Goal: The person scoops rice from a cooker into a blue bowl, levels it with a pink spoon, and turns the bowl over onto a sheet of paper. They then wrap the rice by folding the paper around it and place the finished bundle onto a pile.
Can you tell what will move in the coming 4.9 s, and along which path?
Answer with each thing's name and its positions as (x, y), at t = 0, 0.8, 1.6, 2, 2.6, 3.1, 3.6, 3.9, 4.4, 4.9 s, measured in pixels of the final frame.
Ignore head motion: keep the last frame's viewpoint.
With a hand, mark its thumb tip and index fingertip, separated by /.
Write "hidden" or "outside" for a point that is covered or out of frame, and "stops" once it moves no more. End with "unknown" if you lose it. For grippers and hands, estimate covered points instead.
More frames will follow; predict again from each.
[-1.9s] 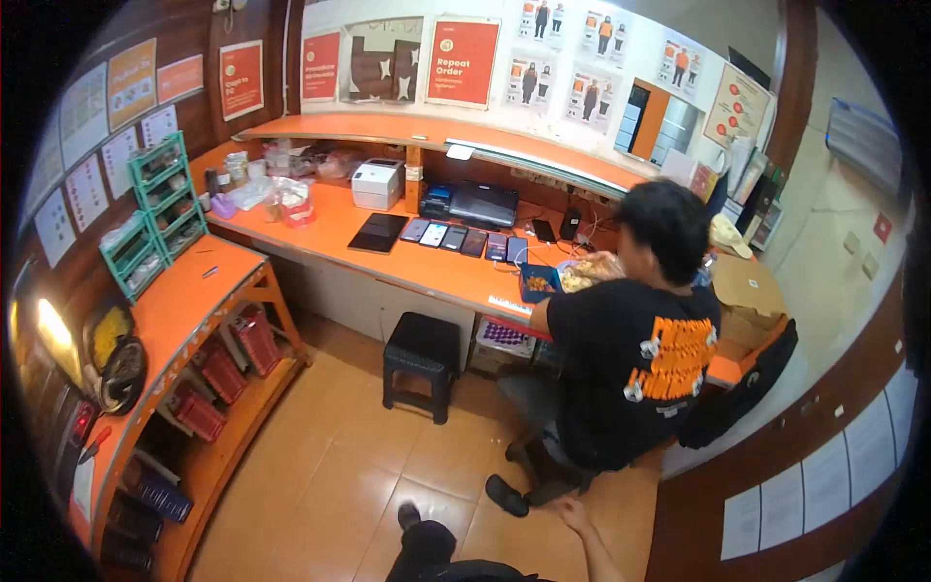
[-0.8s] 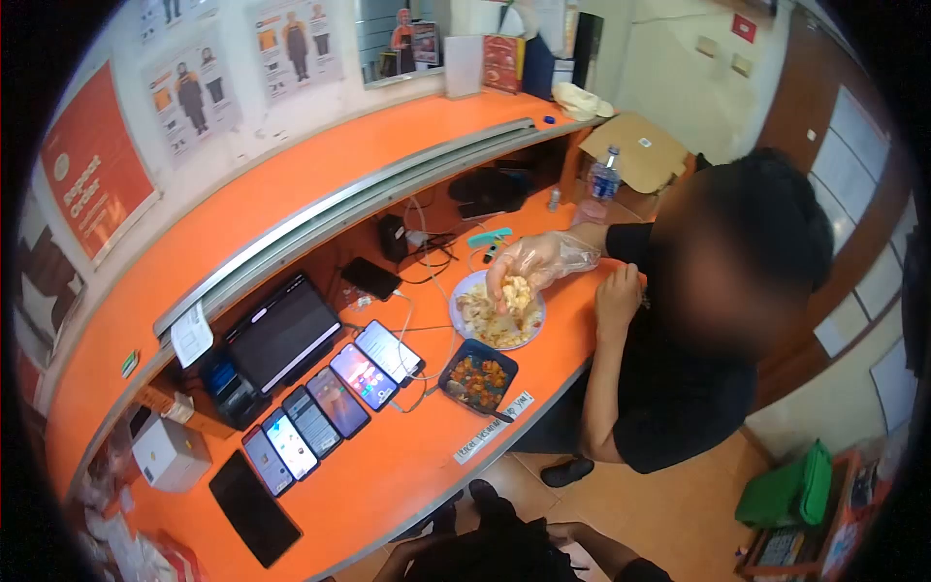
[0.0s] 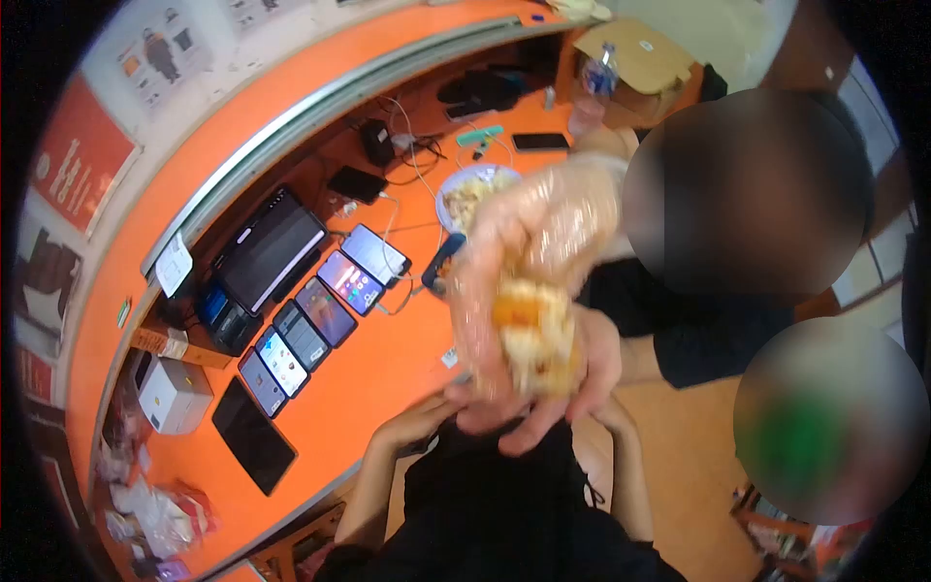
left hand: (456, 396)/(469, 397) (438, 417)/(524, 293) (360, 337)/(405, 280) (435, 377)/(461, 378) (419, 457)/(427, 457) (505, 487)/(499, 480) (669, 503)/(659, 499) (726, 489)/(717, 485) (816, 516)/(814, 516) (826, 521)/(835, 516)
right hand: (565, 387)/(559, 384) (652, 509)/(542, 578) (561, 355)/(548, 349) (545, 353)/(524, 353) (578, 458)/(577, 449) (590, 544)/(588, 537) (679, 555)/(669, 549) (667, 571)/(660, 571) (737, 575)/(730, 576) (869, 474)/(871, 473)

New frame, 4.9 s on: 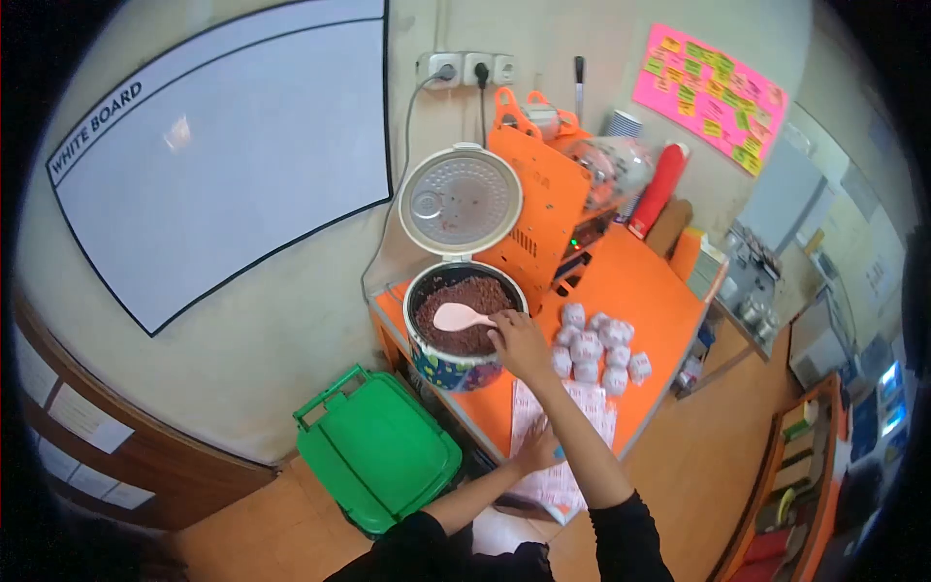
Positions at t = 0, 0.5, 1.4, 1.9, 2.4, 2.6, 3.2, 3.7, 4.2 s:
pink rice spoon: (463, 317) (485, 294) (464, 284) (488, 276) (481, 297) (483, 309) (457, 288) (474, 276) (463, 315)
left hand: (567, 456)/(571, 426) (483, 416)/(463, 390) (465, 366)/(399, 330) stops
right hand: (495, 335)/(499, 321) (502, 295)/(506, 289) (468, 291)/(471, 287) (498, 286)/(502, 282) (478, 298)/(491, 302) (488, 315)/(495, 313) (462, 284)/(473, 282) (479, 281)/(490, 278) (475, 311)/(482, 307)

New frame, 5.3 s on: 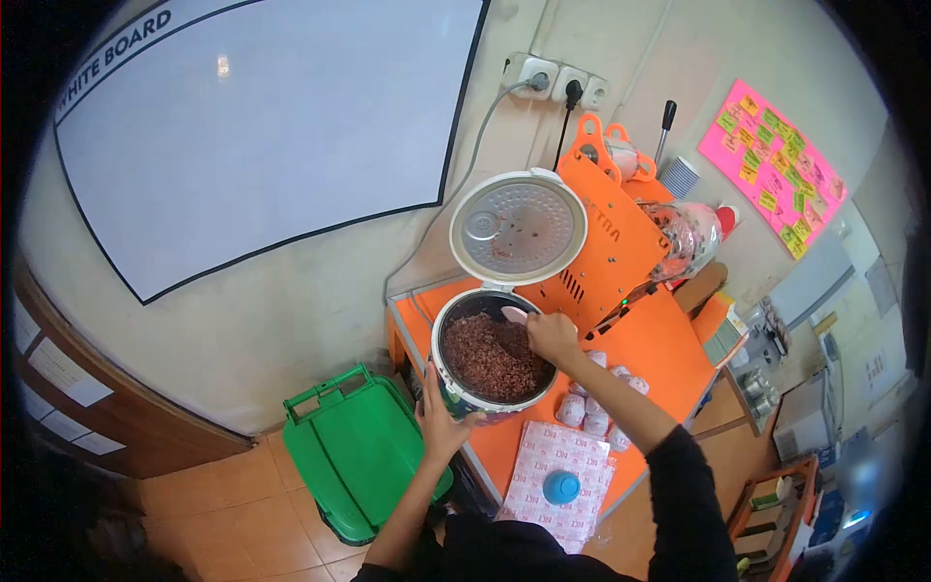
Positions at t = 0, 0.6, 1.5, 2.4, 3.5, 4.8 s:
pink rice spoon: (518, 317) (502, 338) (520, 358) (488, 363) (519, 352) (525, 333)
small blue bowl: (560, 486) (560, 486) (572, 489) (412, 373) (505, 340) (471, 326)
left hand: (491, 416)/(428, 367) (491, 417)/(430, 369) (554, 504)/(585, 475) (397, 379)/(396, 387) (497, 311)/(495, 324) (457, 302)/(455, 299)
right hand: (533, 330)/(539, 326) (518, 343)/(525, 340) (545, 366)/(552, 363) (493, 361)/(499, 368) (542, 361)/(548, 365) (543, 336)/(549, 343)

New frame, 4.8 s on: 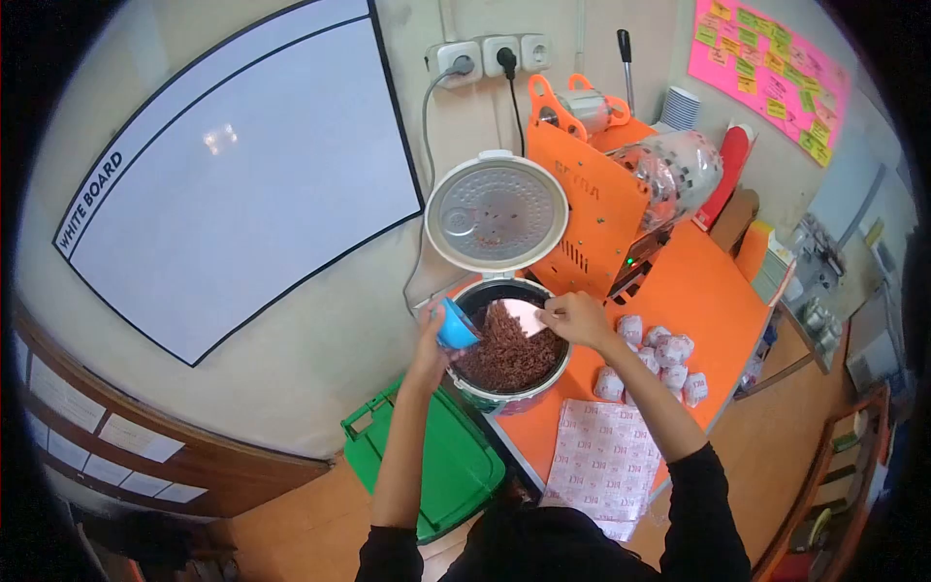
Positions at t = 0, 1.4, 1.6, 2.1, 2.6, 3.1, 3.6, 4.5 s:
pink rice spoon: (529, 317) (501, 313) (491, 334) (489, 322) (504, 356) stops
small blue bowl: (457, 326) (480, 335) (476, 337) (470, 337) (579, 432) (620, 454) (684, 433) (684, 433)
left hand: (440, 305)/(444, 301) (504, 363)/(466, 326) (502, 357)/(466, 321) (459, 341)/(464, 319) (595, 463)/(565, 411) (568, 515)/(573, 506) (576, 510)/(574, 505) (569, 434)/(560, 451)
right hand: (538, 319)/(550, 324) (524, 329)/(515, 329) (519, 339)/(507, 343) (522, 330)/(519, 328) (610, 410)/(577, 416) (629, 455)/(644, 440) (641, 463)/(651, 445) (646, 467)/(652, 456)

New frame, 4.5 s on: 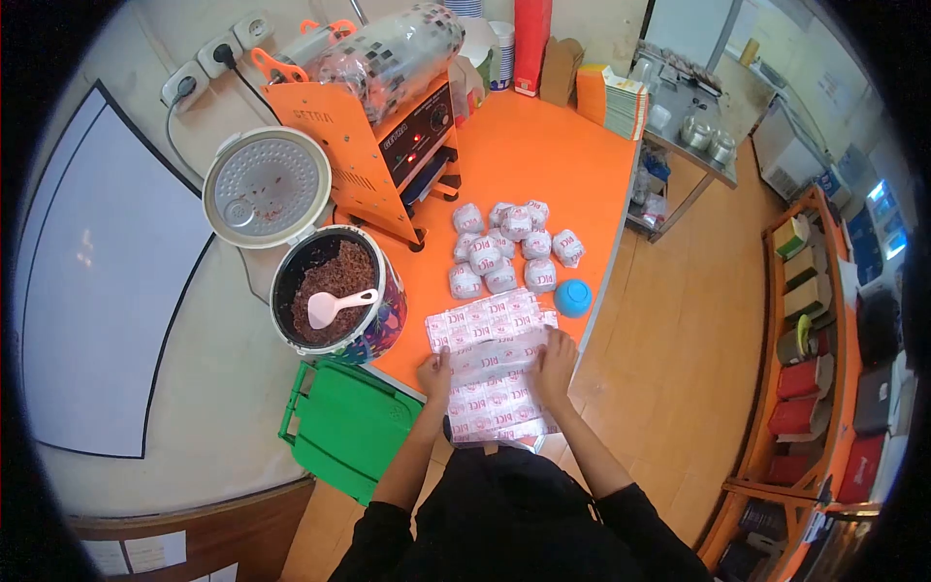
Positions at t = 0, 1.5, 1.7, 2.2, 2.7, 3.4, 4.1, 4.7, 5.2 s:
printed rice wrapping paper: (496, 356) (494, 355) (494, 364) (496, 369) (490, 355) (494, 361) (490, 348) (526, 250) (520, 247)
left hand: (445, 348)/(447, 369) (485, 350)/(493, 337) (487, 364)/(497, 346) (480, 383)/(481, 370) (469, 355)/(468, 343) (493, 384)/(478, 358) (498, 341)/(487, 320) (489, 332)/(480, 329) (448, 381)/(443, 374)
right hand: (537, 350)/(540, 336) (504, 382)/(492, 359) (501, 386)/(492, 366) (517, 376)/(516, 362) (510, 346)/(507, 331) (512, 377)/(513, 346) (502, 361)/(496, 327) (519, 243)/(541, 246) (555, 289)/(580, 270)

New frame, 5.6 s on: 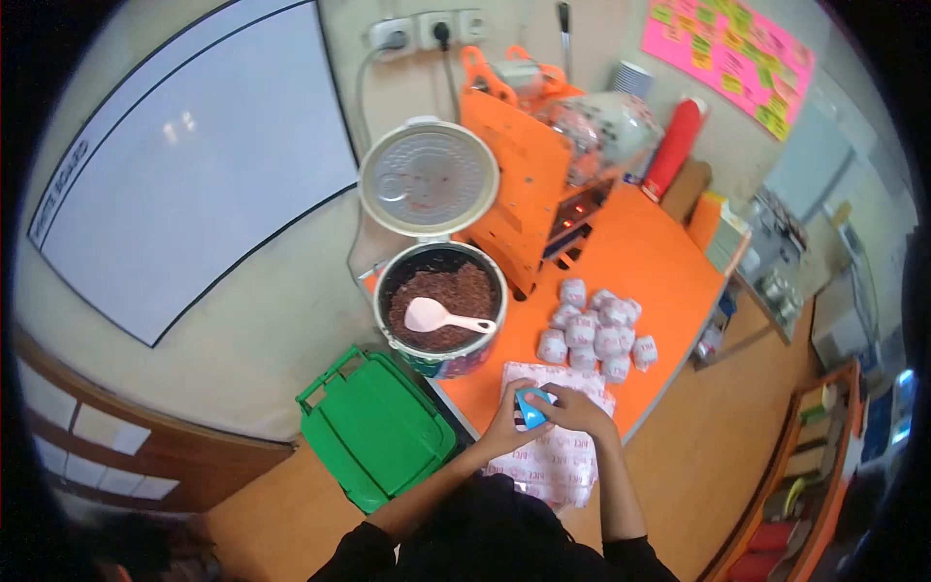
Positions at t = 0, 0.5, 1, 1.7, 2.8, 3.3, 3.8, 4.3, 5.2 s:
pink rice spoon: (438, 316) (439, 291) (440, 298) (440, 314) (438, 292) (459, 267) (428, 277) (443, 275) (422, 314)
small blue bowl: (532, 407) (411, 412) (390, 376) (392, 377) (417, 288) (406, 286) (413, 288) (379, 287) (355, 321)
left hand: (546, 428)/(529, 385) (424, 418)/(389, 389) (390, 394)/(378, 331) (392, 399)/(380, 333) (407, 261)/(423, 276) (401, 287)/(395, 259) (426, 310)/(395, 274) (370, 296)/(369, 281) (322, 318)/(346, 305)
right hand: (535, 397)/(547, 392) (451, 294)/(459, 289) (438, 293)/(452, 293) (428, 302)/(439, 307) (460, 308)/(470, 312) (475, 269)/(479, 265) (450, 280)/(442, 288) (455, 275)/(461, 272) (435, 309)/(441, 305)

